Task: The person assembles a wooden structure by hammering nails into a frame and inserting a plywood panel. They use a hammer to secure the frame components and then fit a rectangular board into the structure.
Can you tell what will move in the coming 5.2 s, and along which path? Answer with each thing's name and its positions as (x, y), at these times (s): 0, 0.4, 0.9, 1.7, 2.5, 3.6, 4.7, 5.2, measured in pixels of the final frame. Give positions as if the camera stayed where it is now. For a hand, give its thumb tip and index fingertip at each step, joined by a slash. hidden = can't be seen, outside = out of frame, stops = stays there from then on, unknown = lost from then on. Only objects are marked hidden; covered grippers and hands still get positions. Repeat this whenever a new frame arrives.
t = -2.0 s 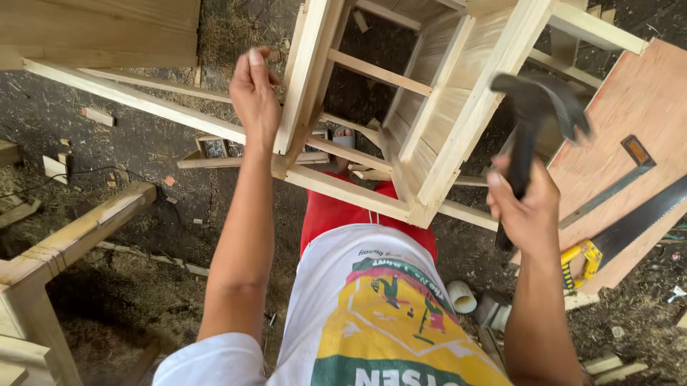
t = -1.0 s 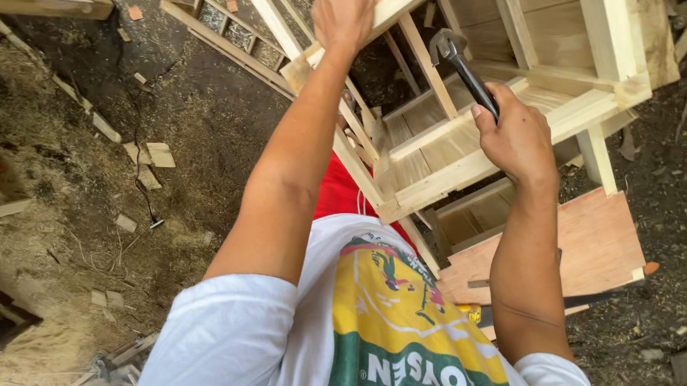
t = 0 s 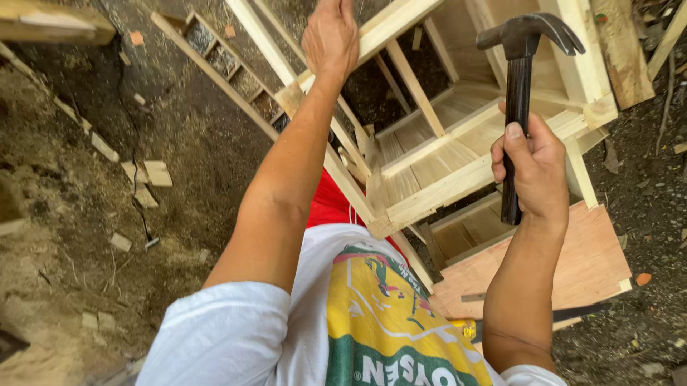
black claw hammer: (518, 99) (512, 87) (518, 94) (526, 9) outside outside outside outside
left hand: outside/(342, 2) (321, 7)/(330, 11) (368, 42)/(365, 40) (383, 24)/(386, 26) (388, 56)/(392, 58) (391, 50)/(392, 52) (376, 72)/(376, 74) (366, 58)/(365, 63)
right hand: (509, 123)/(500, 106) (498, 108)/(495, 92) (501, 119)/(499, 105) (505, 38)/(504, 31) outside outside outside outside

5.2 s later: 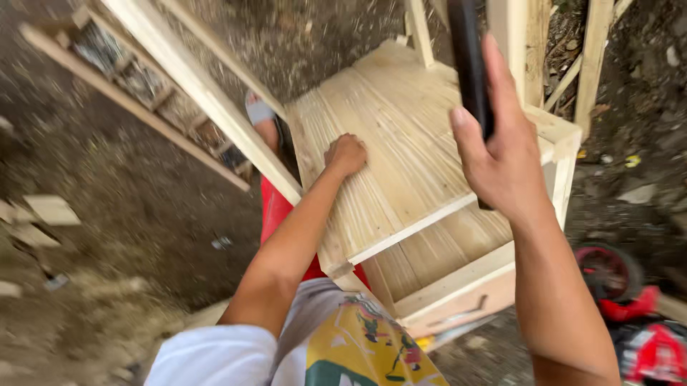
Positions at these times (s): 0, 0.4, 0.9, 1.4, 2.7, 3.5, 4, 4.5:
black claw hammer: (470, 73) (657, 354) (656, 385) (398, 109) (396, 106) (479, 375) (401, 352) (413, 342)
left hand: (363, 143)/(356, 138) (366, 230)/(355, 203) (354, 239)/(357, 205) (364, 253)/(363, 206) (367, 252)/(365, 204) (360, 263)/(352, 237) (407, 322)/(406, 308) (426, 311)/(423, 302)
right hand: (461, 122)/(486, 72) (568, 301)/(569, 274) (568, 326)/(565, 301) (414, 135)/(408, 103) (415, 133)/(421, 95) (453, 346)/(449, 347) (389, 339)/(386, 340) (403, 326)/(406, 328)

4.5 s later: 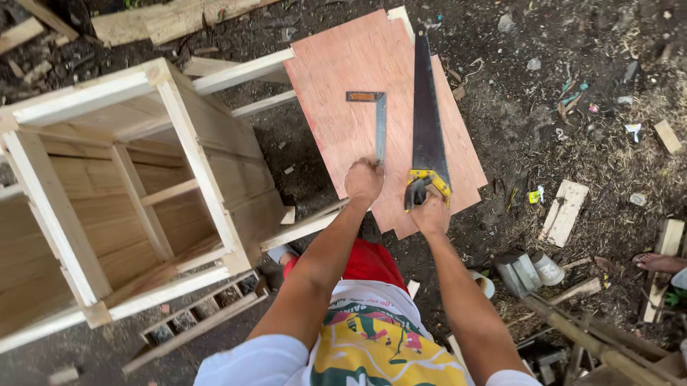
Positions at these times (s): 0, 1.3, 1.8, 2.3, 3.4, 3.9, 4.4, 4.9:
black claw hammer: (416, 195) (429, 207) (412, 191) (406, 182) stops
notched plywood panel: (352, 102) (345, 100) (316, 118) (219, 157) (318, 283) (328, 320) (266, 303) (261, 314)
metal try square: (380, 120) (375, 151) stops
left hand: (381, 167)/(371, 167) (316, 150)/(311, 163) (280, 154)/(275, 170) (162, 233)/(157, 252) (235, 320)/(240, 310) (259, 349)/(261, 348) (275, 345)/(282, 352) (262, 360)/(271, 359)
right hand: (405, 198)/(424, 191) (421, 211)/(435, 208) (407, 200)/(419, 184) (372, 173)/(374, 166) (381, 366)/(381, 358) (362, 358)/(366, 344) (298, 321)/(300, 314) (296, 319)/(302, 310)

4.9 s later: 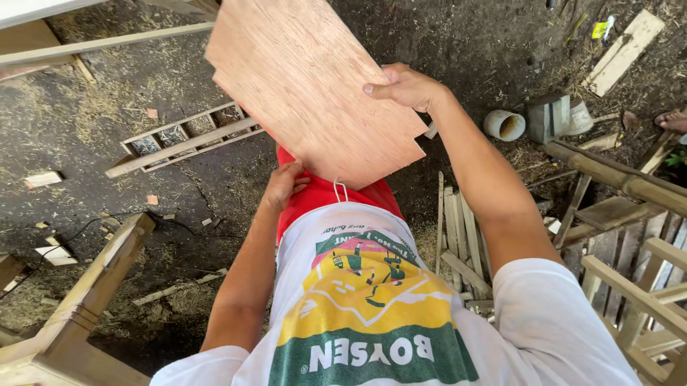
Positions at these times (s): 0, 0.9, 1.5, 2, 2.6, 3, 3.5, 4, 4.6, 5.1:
notched plywood panel: (313, 84) (280, 54) (278, 76) (249, 14) outside outside outside outside outside outside
left hand: (299, 159)/(305, 164) (267, 144)/(276, 149) (246, 154)/(248, 150) (219, 102)/(219, 112) (232, 14)/(226, 2) outside outside outside outside outside
right hand: (365, 92)/(366, 88) (323, 45)/(321, 51) (318, 82)/(315, 85) (287, 29)/(286, 35) (310, 19)/(310, 16) outside outside outside outside outside

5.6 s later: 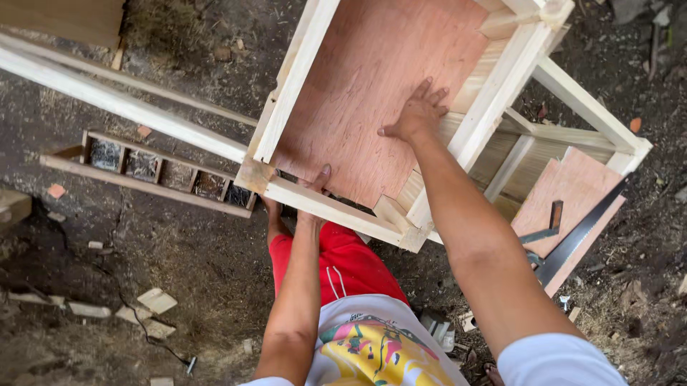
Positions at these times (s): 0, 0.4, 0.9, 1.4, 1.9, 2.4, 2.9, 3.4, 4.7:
notched plywood panel: (374, 91) (381, 89) (367, 120) (346, 129) (344, 129) (351, 125) (370, 101) (379, 104) (375, 136)
left hand: (328, 168)/(319, 162) (330, 172)/(328, 172) (338, 180)/(334, 186) (336, 193)/(335, 197) (331, 191)/(326, 193) (275, 165)/(275, 162) (298, 160)/(299, 153) (315, 161)/(334, 163) (336, 201)/(343, 193)
right hand: (376, 139)/(432, 82) (375, 140)/(432, 89) (377, 142)/(430, 95) (379, 144)/(425, 102) (377, 144)/(421, 102) (376, 143)/(422, 98) (378, 137)/(424, 91) (417, 109)/(458, 89) (405, 215)/(414, 195)

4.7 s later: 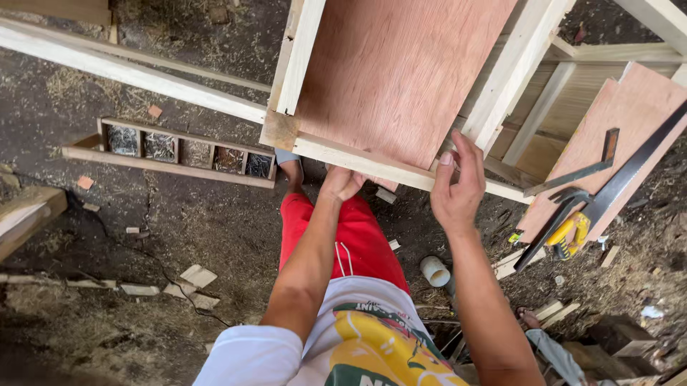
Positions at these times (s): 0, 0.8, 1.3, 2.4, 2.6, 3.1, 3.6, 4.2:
black claw hammer: (552, 223) (552, 223) (552, 223) (552, 223) (519, 189) (523, 189) (550, 203) (116, 265)
notched plywood panel: (397, 75) (239, 254) outside hidden hidden outside stops
metal try square: (583, 172) (583, 172) (583, 172) (583, 172) (584, 176) (573, 180) (269, 244) outside
yellow-handled hand saw: (612, 188) (612, 188) (612, 188) (612, 188) (607, 198) (586, 184) (592, 197) (10, 295)
left hand: (362, 155)/(368, 145) (216, 356)/(217, 333) outside (483, 235)/(476, 221) (533, 199)/(528, 186) (501, 212)/(501, 212) (276, 291)/(276, 289) (121, 380)/(122, 372)
right hand: (445, 153)/(454, 129) (442, 158)/(445, 144) (484, 213)/(479, 212) (539, 232)/(576, 240) (535, 226)/(563, 228) (537, 211)/(556, 207) (556, 233)/(597, 211) (120, 326)/(92, 309)

